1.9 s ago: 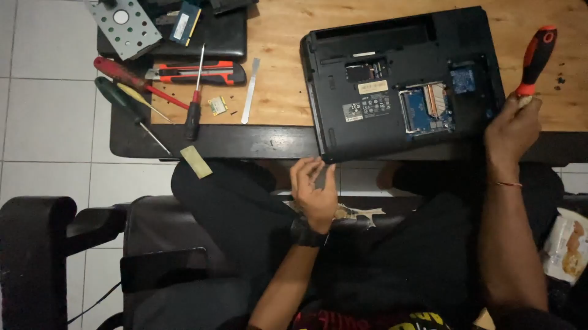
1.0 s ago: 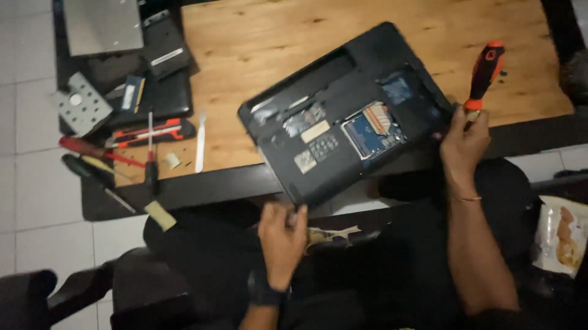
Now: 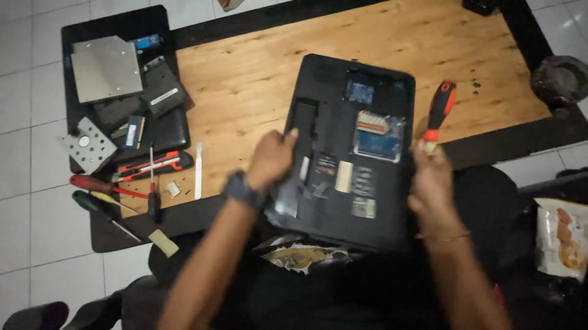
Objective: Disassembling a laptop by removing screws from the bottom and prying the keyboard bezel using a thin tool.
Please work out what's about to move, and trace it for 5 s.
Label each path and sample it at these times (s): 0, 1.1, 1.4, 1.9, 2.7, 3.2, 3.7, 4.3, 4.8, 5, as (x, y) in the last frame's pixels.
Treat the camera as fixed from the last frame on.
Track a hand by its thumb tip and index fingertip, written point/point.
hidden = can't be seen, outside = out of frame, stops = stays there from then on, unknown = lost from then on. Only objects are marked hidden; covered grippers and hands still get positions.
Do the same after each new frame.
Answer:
black laptop: (345, 152) (315, 121) (314, 116) stops
orange and black screwdriver: (436, 119) (260, 63) (281, 53) (308, 139) (240, 134) (216, 164) (193, 154) (203, 155) (192, 150) (195, 151)
left hand: (295, 130)/(287, 143) (333, 166)/(340, 172) (321, 168)/(334, 174) (258, 193)/(235, 174) (251, 185)/(236, 171) (243, 184)/(230, 167) (237, 169)/(237, 166) (235, 166)/(236, 163) (232, 170)/(238, 163) (234, 168)/(235, 169)
right hand: (421, 142)/(417, 144) (281, 69)/(290, 62) (290, 60)/(298, 68) (309, 159)/(302, 126) (235, 141)/(251, 96) (198, 176)/(212, 144) (172, 170)/(160, 131) (181, 159)/(162, 124) (186, 159)/(168, 122) (183, 163)/(167, 129)

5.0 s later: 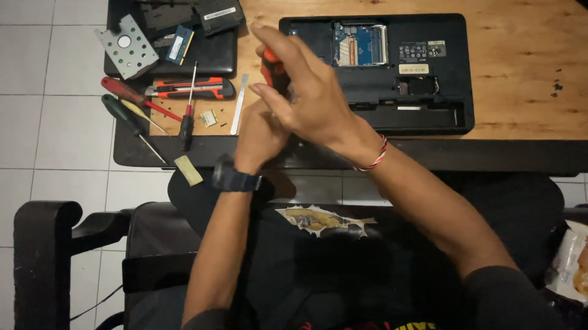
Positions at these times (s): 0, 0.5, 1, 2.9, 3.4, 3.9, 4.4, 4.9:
orange and black screwdriver: (273, 72) (288, 73) (308, 67) hidden hidden (587, 117) outside (575, 89)
left hand: (284, 111)/(284, 113) (282, 115)/(288, 111) (290, 128)/(287, 113) (499, 248)/(505, 243) unknown
right hand: (250, 85)/(258, 31) (264, 85)/(290, 18) (289, 75)/(313, 13) unknown

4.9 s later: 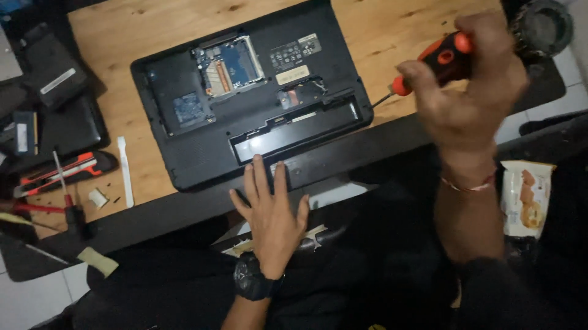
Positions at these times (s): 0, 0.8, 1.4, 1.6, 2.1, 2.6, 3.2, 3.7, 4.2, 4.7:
orange and black screwdriver: (424, 73) (397, 76) (400, 49) (386, 58) (411, 57) (408, 63) (401, 72) (406, 65) (408, 69) (410, 71)
left hand: (305, 198)/(282, 165) (303, 200)/(283, 168) (309, 187)/(291, 164) (358, 122)/(355, 97) (372, 100)/(375, 100) (383, 104)/(372, 106) (375, 103)/(375, 108) (351, 109)/(365, 88) (332, 137)/(340, 128) (360, 116)/(363, 93)
right hand: (398, 53)/(464, 25) (379, 72)/(404, 40) (404, 13)/(414, 11) (387, 30)/(400, 8) (373, 46)/(426, 21) (416, 42)/(425, 12) (377, 53)/(430, 35) (394, 64)/(416, 16) (394, 73)/(431, 24) (383, 61)/(422, 27)

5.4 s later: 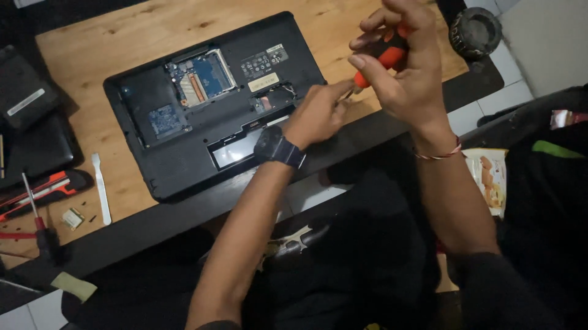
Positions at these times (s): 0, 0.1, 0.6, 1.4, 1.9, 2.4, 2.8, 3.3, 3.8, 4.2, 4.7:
orange and black screwdriver: (377, 66) (379, 66) (370, 56) (378, 77) (352, 49) (313, 38) (314, 24) (355, 26) (354, 29) (335, 40) (335, 43)
left hand: (351, 99)/(356, 100) (348, 99)/(355, 98) (362, 101)/(354, 94) (365, 100)/(361, 92) (341, 111)/(352, 90) (349, 71)/(341, 85) (339, 65)/(334, 69) (346, 72)/(341, 76) (336, 79)/(338, 73) (337, 75)/(338, 64) (331, 80)/(340, 74)
right hand: (355, 53)/(384, 4) (357, 48)/(395, 1) (349, 46)/(410, 3) (377, 62)/(366, 59) (351, 74)/(374, 28) (339, 96)/(340, 93) (367, 49)/(367, 41) (340, 32)/outside (337, 39)/outside (334, 16)/outside (325, 40)/(345, 3)

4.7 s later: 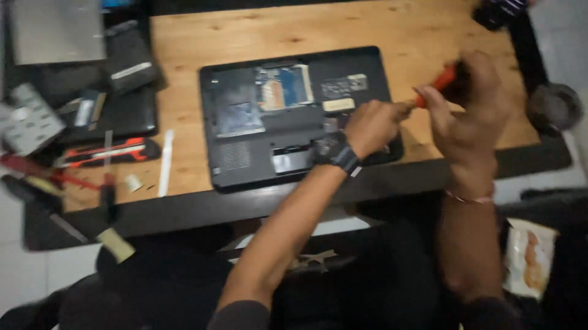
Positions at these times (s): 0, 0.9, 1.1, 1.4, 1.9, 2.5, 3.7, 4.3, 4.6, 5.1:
black laptop: (300, 119) (300, 119) (300, 119) (300, 119) (300, 119) (296, 114) (298, 117) (300, 122) (301, 121) (289, 101)
orange and black screwdriver: (434, 89) (442, 86) (448, 83) (443, 83) (447, 97) (489, 99) (435, 97) (412, 131) (416, 139) (431, 147)
left hand: (401, 118)/(411, 114) (406, 116)/(405, 115) (407, 117)/(411, 108) (406, 116)/(403, 117) (382, 168)/(382, 164) (377, 175)/(386, 165) (245, 166)/(201, 151) (230, 127)/(206, 144) (228, 121)/(204, 138) (192, 132)/(190, 133)
right hand: (422, 83)/(458, 57) (435, 80)/(471, 51) (437, 72)/(475, 44) (444, 78)/(464, 47) (441, 91)/(485, 55) (510, 101)/(574, 65) (440, 91)/(467, 53) (384, 138)/(397, 134) (396, 143)/(403, 135) (400, 165)/(410, 108)

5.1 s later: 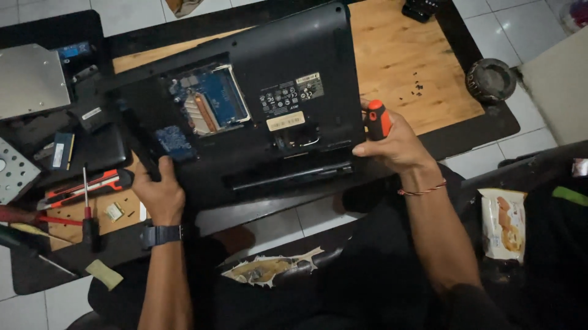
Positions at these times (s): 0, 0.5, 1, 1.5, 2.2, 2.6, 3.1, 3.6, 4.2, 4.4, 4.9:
black laptop: (243, 110) (245, 120) (247, 123) (251, 126) (259, 127) (259, 127) (259, 129) (254, 129) (258, 126) (256, 128) (256, 132)
orange and black screwdriver: (377, 130) (368, 128) (368, 134) (366, 132) (368, 131) (369, 132) (369, 132) (362, 127) (353, 117) (351, 118) (428, 42)
left hand: (162, 153)/(160, 155) (155, 159)/(167, 170) (157, 161)/(165, 162) (160, 166)/(163, 159) (178, 189)/(164, 158) (179, 192)/(166, 159) (181, 194)/(165, 162) (174, 154)/(174, 160) (181, 144)/(166, 158) (180, 146)/(164, 156) (201, 208)/(177, 192)
right hand: (353, 150)/(353, 99) (347, 146)/(344, 113) (349, 152)/(348, 115) (348, 144)/(347, 118) (352, 138)/(363, 130) (352, 139)/(364, 129) (353, 140)/(365, 129) (343, 132)/(350, 125) (338, 127)/(351, 119) (337, 130)/(349, 117) (426, 51)/(425, 36)

